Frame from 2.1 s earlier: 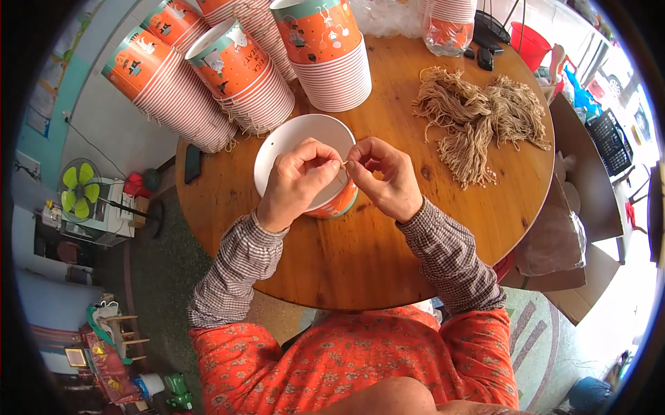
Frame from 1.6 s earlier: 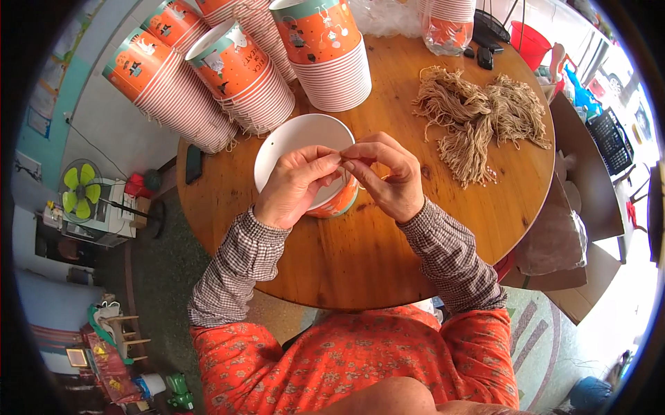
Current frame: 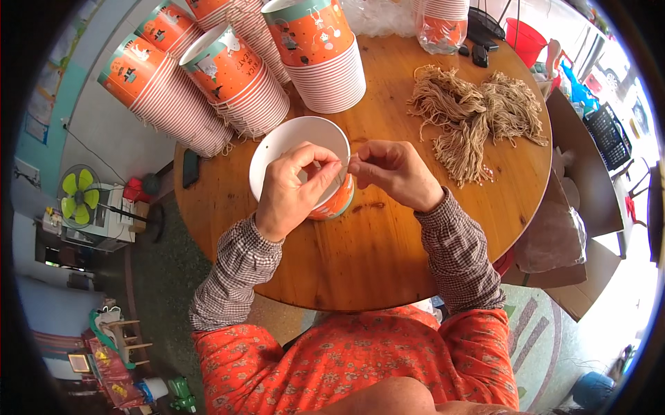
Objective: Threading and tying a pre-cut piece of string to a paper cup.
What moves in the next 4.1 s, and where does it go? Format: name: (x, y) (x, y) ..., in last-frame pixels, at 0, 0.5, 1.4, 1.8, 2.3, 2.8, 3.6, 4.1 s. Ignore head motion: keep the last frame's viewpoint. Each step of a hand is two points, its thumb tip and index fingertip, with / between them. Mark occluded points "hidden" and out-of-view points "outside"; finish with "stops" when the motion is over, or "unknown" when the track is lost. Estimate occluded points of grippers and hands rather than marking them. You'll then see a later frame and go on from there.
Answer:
orange paper cup: (301, 166) (302, 164) (292, 147) (292, 147) (292, 147) (292, 147) (292, 147) (301, 153)
piece of tan string: (348, 166) (381, 148) (343, 145) (343, 150) (321, 173) (322, 179) (316, 170) (355, 121)
left hand: (336, 165)/(332, 163) (331, 196)/(327, 197) (338, 204)/(341, 186) (379, 191)/(378, 193) (340, 187)/(340, 188) (336, 177)/(343, 194) (352, 191)/(350, 178) (297, 189)/(301, 176)
right hand: (355, 162)/(352, 166) (429, 116)/(419, 121) (409, 128)/(402, 117) (387, 144)/(379, 137) (354, 175)/(346, 175) (357, 178)/(354, 182) (378, 146)/(374, 146) (406, 102)/(402, 98)

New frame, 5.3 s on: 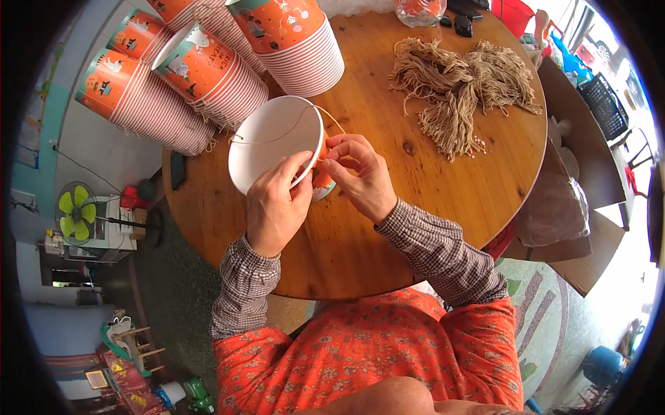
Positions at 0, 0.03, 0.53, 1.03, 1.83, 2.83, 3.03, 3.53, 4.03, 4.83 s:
orange paper cup: (281, 147) (280, 147) (280, 151) (259, 128) (228, 171) (264, 175) (274, 178) (275, 200) (299, 169) (287, 144)
piece of tan string: (306, 109) (306, 110) (311, 113) (312, 140) (269, 156) (297, 132) (300, 129) (313, 193) (301, 205) (315, 191)
left hand: (307, 173)/(307, 153) (309, 173)/(309, 153) (313, 158)/(316, 153) (309, 149)/(308, 145) (259, 134)/(259, 130) (306, 143)/(313, 143) (281, 136)/(291, 134) (306, 206)/(308, 203) (326, 208)/(326, 204) (345, 232)/(350, 230)
right hand: (327, 164)/(329, 160) (326, 165)/(330, 160) (327, 169)/(332, 162) (317, 184)/(310, 154) (292, 167)/(281, 153) (303, 133)/(296, 114) (325, 128)/(325, 112) (349, 227)/(353, 213) (365, 217)/(368, 214) (326, 203)/(346, 188)

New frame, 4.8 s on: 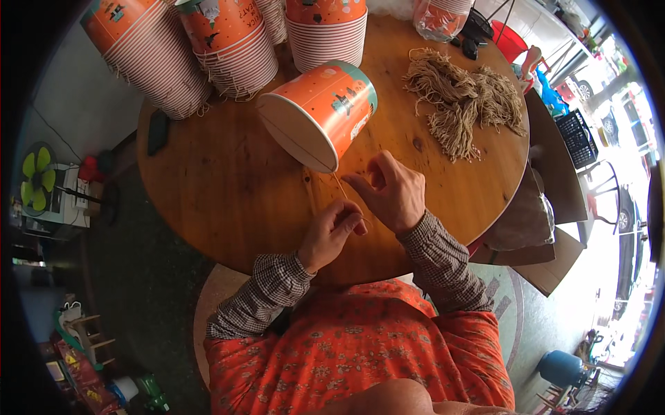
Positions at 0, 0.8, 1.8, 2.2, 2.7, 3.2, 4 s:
orange paper cup: (318, 114) (335, 112) (328, 119) (319, 120) stops
piece of tan string: (330, 169) (355, 156) (334, 167) (327, 158) (331, 152) (329, 162) (325, 158)
left hand: (358, 214)/(360, 213) (350, 158)/(355, 159) (371, 170)/(375, 166) (370, 163)/(367, 158) (362, 153)/(372, 153) (368, 171)/(372, 162) (361, 168)/(360, 160)
right hand: (349, 181)/(371, 169) (379, 170)/(376, 164) (384, 172)/(382, 158) (397, 151)/(397, 148) (380, 171)/(379, 163) (375, 170)/(373, 160) (374, 172)/(376, 167)

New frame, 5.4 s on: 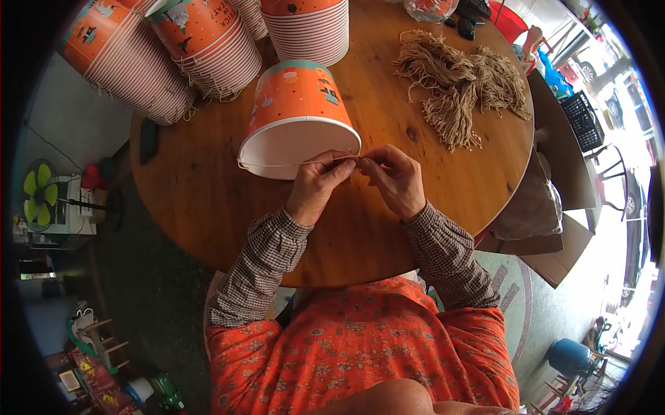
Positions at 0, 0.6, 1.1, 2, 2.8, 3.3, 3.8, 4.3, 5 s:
orange paper cup: (298, 119) (298, 122) (300, 124) (306, 126) (321, 124) (351, 111) (309, 94) outside (99, 28)
piece of tan string: (312, 162) (310, 163) (310, 166) (302, 171) (331, 164) (401, 127) (397, 71) hidden hidden
left hand: (349, 161)/(355, 154) (355, 165)/(359, 158) (355, 166)/(357, 162) (356, 171)/(356, 160) (354, 170)/(351, 164) (351, 175)/(350, 174) (304, 159)/(307, 148) (148, 34)/(151, 31) (150, 20)/(133, 23)
right hand: (363, 163)/(364, 160) (374, 157)/(373, 156) (374, 156)/(374, 156) (362, 177)/(360, 169) (367, 143)/(366, 144) (434, 95)/(428, 99) (405, 76)/(401, 82) (374, 115)/(375, 115) (373, 118)/(373, 117)

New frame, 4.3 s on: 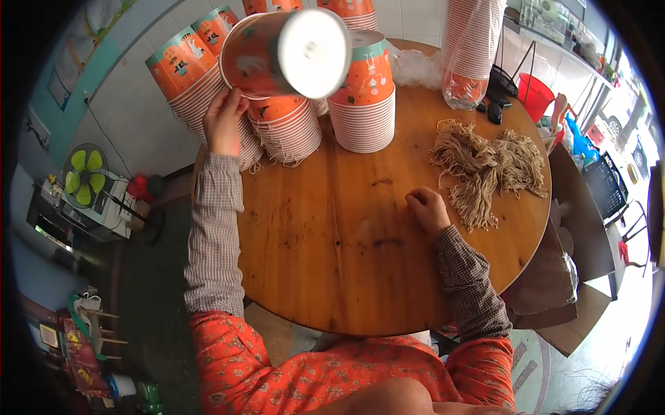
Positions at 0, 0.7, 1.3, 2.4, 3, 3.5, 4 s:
orange paper cup: (283, 55) (185, 67) (174, 71) stops
orange paper cup: (365, 71) (365, 71) (365, 71) (356, 69) outside (307, 174) (326, 176)
left hand: (233, 94)/(235, 91) (233, 78)/(216, 73) (308, 55)/(296, 36) (332, 52)/(329, 46) outside (275, 194)/(277, 185) (312, 231)/(312, 228)
right hand: (408, 197)/(409, 197) (406, 200)/(406, 199) (405, 202)/(405, 200) (375, 128)/(366, 106) (375, 130)/(365, 108) (449, 162)/(451, 160) (443, 166)/(447, 165)

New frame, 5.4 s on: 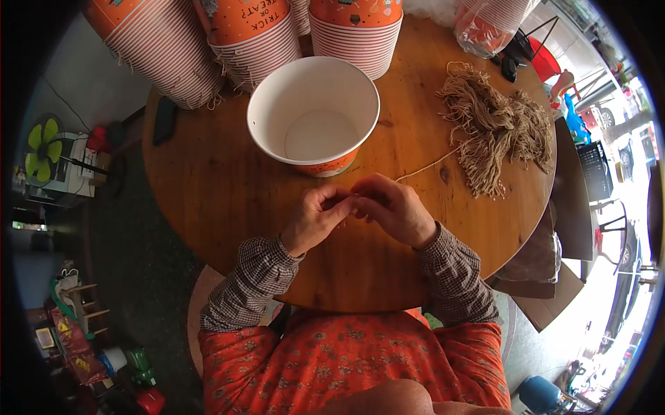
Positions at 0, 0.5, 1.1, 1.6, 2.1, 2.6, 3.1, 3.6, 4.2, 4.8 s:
orange paper cup: (314, 115) (314, 115) (314, 115) (314, 115) (314, 115) (314, 115) (314, 115) (324, 118) (324, 158) (312, 146)
piece of tan string: (416, 172) (414, 173) (416, 173) (412, 175) (411, 176) (417, 174) (439, 176) (419, 186) (456, 181) (447, 177)
left hand: (353, 201)/(355, 203) (342, 191)/(349, 201) (341, 195)/(344, 198) (339, 198)/(341, 198) (338, 201)/(336, 208) (346, 202)/(343, 198) (364, 194)/(366, 191) (367, 148)/(365, 118) (342, 212)/(346, 189) (353, 198)/(370, 177)
right hand: (361, 200)/(358, 191) (364, 197)/(362, 198) (362, 200)/(358, 201) (358, 206)/(355, 205) (357, 206)/(355, 204) (358, 201)/(360, 198) (375, 190)/(374, 197) (429, 143)/(419, 143) (403, 168)/(392, 162) (389, 165)/(380, 166)

